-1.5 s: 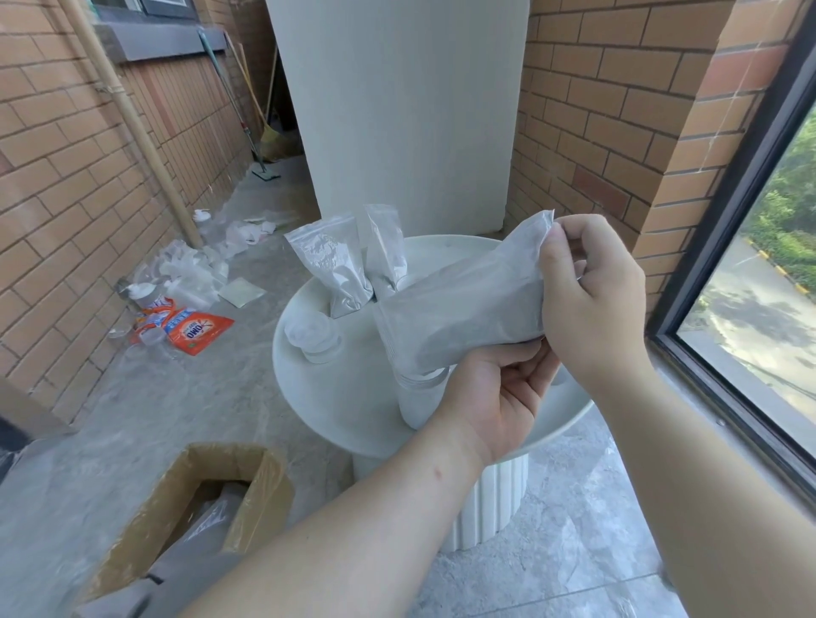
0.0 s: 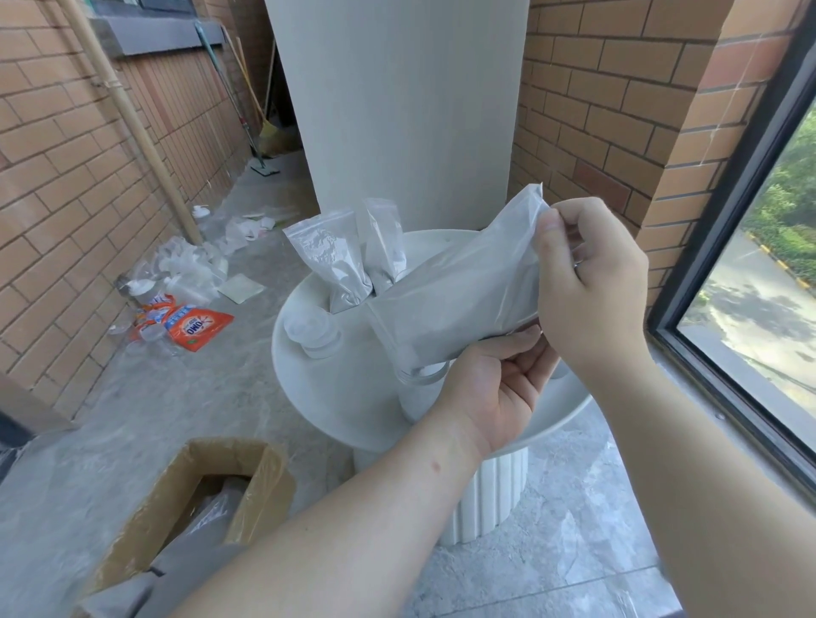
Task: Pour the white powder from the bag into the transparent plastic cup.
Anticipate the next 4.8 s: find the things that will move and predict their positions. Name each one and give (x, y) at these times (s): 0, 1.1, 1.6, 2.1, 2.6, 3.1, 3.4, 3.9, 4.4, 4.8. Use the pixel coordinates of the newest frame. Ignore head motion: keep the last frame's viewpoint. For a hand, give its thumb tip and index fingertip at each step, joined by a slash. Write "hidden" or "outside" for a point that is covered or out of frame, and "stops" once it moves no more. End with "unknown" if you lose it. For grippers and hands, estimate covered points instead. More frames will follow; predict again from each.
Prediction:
clear zip bag of white powder: (459, 296) (460, 296) (451, 291) (452, 291) (451, 291) (449, 292) (449, 291) (447, 291) stops
left hand: (545, 340)/(551, 320) (552, 329)/(554, 304) (544, 334)/(550, 309) (546, 337)/(552, 312) (545, 337)/(549, 314) stops
right hand: (553, 218)/(540, 240) (557, 248)/(548, 259) (547, 230)/(535, 246) (548, 226)/(537, 244) (544, 227)/(535, 244) (546, 224)/(534, 244) (545, 225)/(533, 244) (543, 226)/(533, 245) stops

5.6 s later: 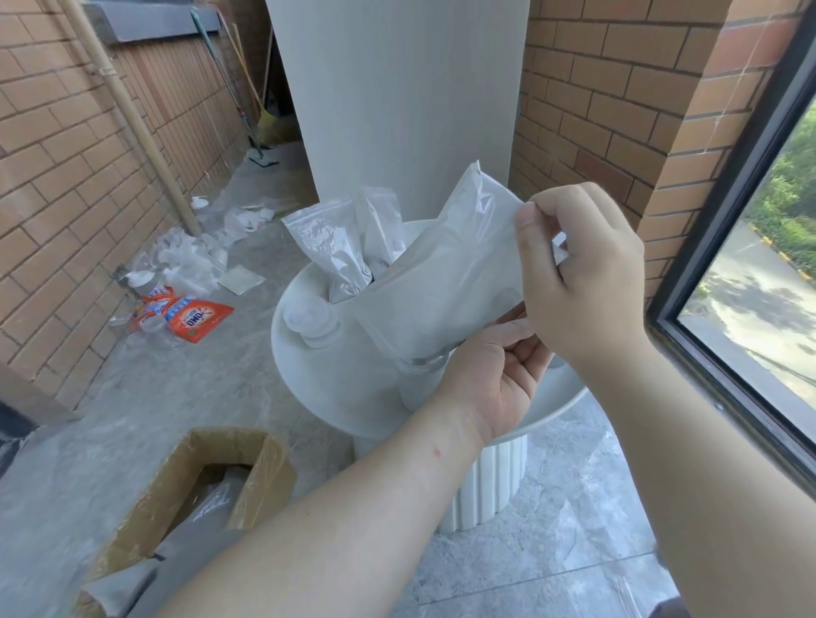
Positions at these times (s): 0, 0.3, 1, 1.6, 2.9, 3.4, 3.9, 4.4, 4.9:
clear zip bag of white powder: (441, 276) (439, 276) (439, 275) (441, 273) (430, 265) (414, 271) (408, 270) stops
left hand: (547, 332)/(546, 307) (545, 335)/(543, 316) (548, 332)/(546, 302) (544, 321)/(543, 299) (542, 342)/(543, 320) (539, 351)/(536, 323) (539, 355)/(539, 323) stops
right hand: (538, 210)/(529, 228) (535, 209)/(527, 228) (531, 211)/(524, 228) (581, 217)/(540, 239) (527, 222)/(522, 240) (504, 218)/(501, 237) (476, 208)/(479, 224) stops

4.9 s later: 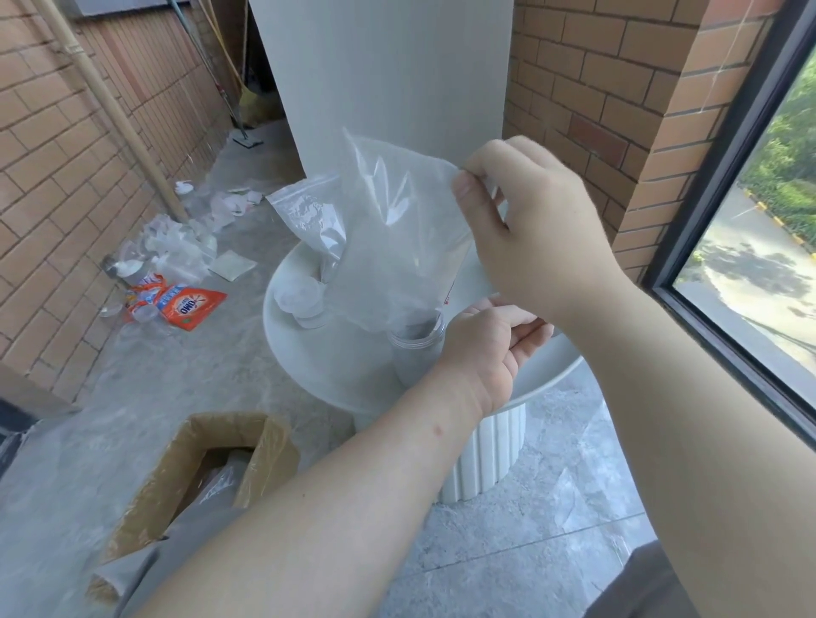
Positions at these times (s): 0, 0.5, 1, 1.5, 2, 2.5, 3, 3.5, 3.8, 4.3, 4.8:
clear zip bag of white powder: (396, 240) (397, 236) (397, 236) (393, 244) (422, 220) (409, 243) (388, 241) (381, 240) stops
left hand: (540, 324)/(537, 295) (539, 330)/(537, 307) (541, 337)/(539, 316) (538, 335)/(537, 315) (431, 322)/(415, 329) (379, 176)/(379, 219) (328, 190)/(343, 219) (307, 201)/(328, 226) (303, 204)/(324, 230) stops
right hand: (469, 172)/(473, 192) (471, 168)/(475, 187) (474, 165)/(475, 184) (460, 174)/(464, 195) (481, 173)/(483, 195) (470, 195)/(470, 202) (439, 369)/(447, 294) (443, 357)/(448, 285) (436, 362)/(446, 287) (435, 371)/(441, 286) (436, 366)/(445, 278)

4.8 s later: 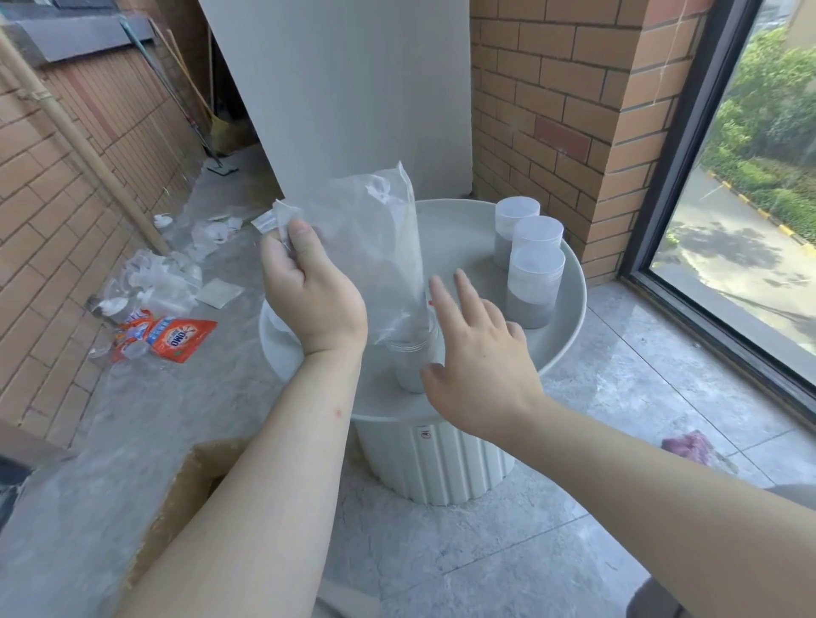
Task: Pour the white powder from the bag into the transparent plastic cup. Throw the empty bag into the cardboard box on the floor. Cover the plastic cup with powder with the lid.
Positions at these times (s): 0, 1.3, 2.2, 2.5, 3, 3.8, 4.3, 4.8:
clear zip bag of white powder: (369, 252) (365, 252) (390, 223) (311, 237) (117, 502) hidden hidden hidden
transparent plastic cup: (411, 358) (411, 358) (411, 358) (411, 358) (411, 358) (413, 352) (414, 348) (411, 339)
left hand: (292, 227)/(314, 252) (293, 227)/(315, 253) (325, 216)/(334, 223) (266, 295)/(250, 274) (41, 577)/(45, 542) (276, 322)/(280, 313) (320, 303)/(289, 294) (355, 237)/(311, 224)
right hand: (432, 365)/(432, 281) (437, 364)/(423, 303) (429, 279)/(424, 294) (361, 253)/(356, 269) (146, 560)/(141, 573) (305, 317)/(287, 297) (396, 372)/(431, 325) (395, 366)/(427, 339)

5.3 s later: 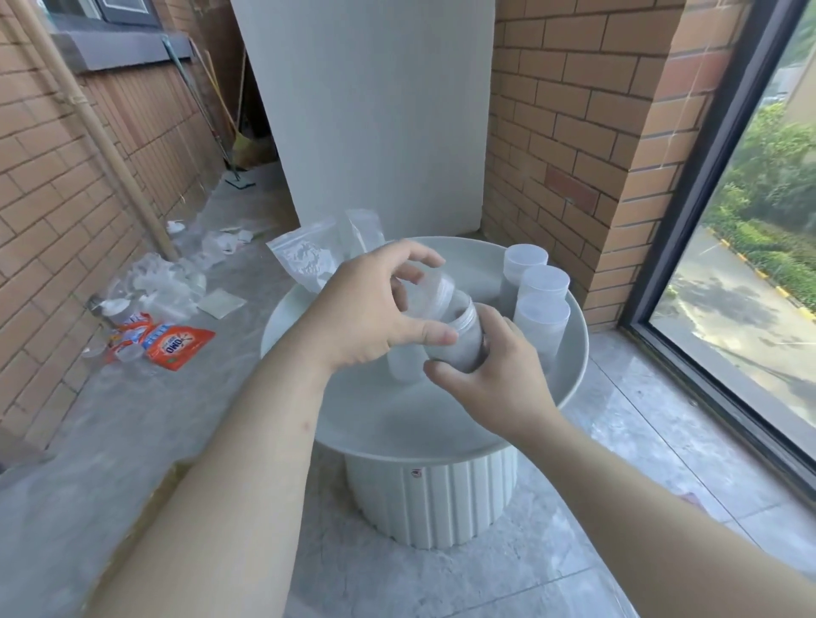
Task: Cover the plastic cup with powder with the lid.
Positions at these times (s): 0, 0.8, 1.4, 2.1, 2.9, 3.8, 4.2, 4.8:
transparent plastic cup: (455, 335) (449, 343) (453, 340) (451, 345) (450, 299) (479, 284) (492, 277) (492, 277)
translucent plastic lid: (431, 292) (436, 305) (440, 305) (441, 287) (441, 266) (482, 269) (496, 270) (496, 270)
clear zip bag of white powder: (363, 233) (363, 233) (363, 233) (363, 233) (363, 233) (363, 233) (363, 233) (372, 261)
left hand: (461, 338)/(446, 266) (452, 288)/(423, 327) (459, 315)/(457, 310) (447, 266)/(420, 302) (454, 252)/(443, 229) (351, 255)/(386, 276) (341, 267)/(377, 311) (369, 205)/(349, 221)
right hand: (433, 364)/(449, 318) (433, 369)/(449, 318) (437, 362)/(454, 318) (435, 368)/(455, 316) (416, 328)/(451, 301) (464, 269)/(453, 240) (422, 271)/(410, 321) (454, 252)/(438, 279)

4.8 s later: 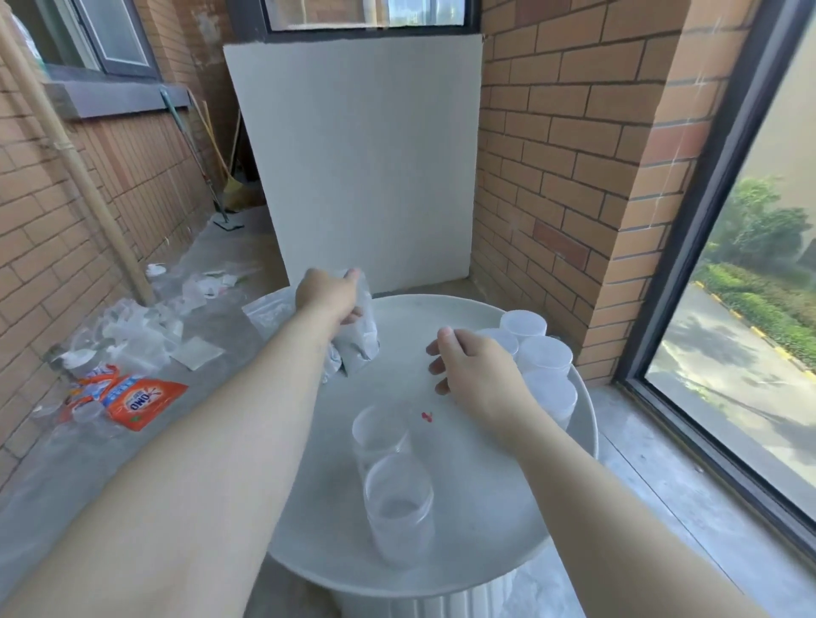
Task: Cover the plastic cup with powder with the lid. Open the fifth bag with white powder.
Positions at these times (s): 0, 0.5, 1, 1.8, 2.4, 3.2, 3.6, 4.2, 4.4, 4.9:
clear zip bag of white powder: (357, 325) (412, 306) (472, 445) (473, 457) (472, 461) (475, 450) (496, 425) (579, 359) (553, 358) (524, 359)
left hand: (355, 270)/(332, 285) (372, 240)/(384, 253) (438, 324)/(421, 326) (441, 392)/(424, 376) (460, 402)/(432, 371) (429, 383)/(408, 357) (450, 340)/(434, 312) (518, 244)/(498, 194) (467, 265)/(449, 216) (452, 388)/(430, 343)
right hand: (448, 329)/(429, 357) (477, 310)/(478, 285) (495, 395)/(520, 421) (458, 412)/(467, 425) (461, 404)/(483, 436) (516, 382)/(545, 415) (574, 366)/(604, 403) (568, 362)/(516, 378) (610, 339)/(523, 356) (620, 332)/(554, 359)

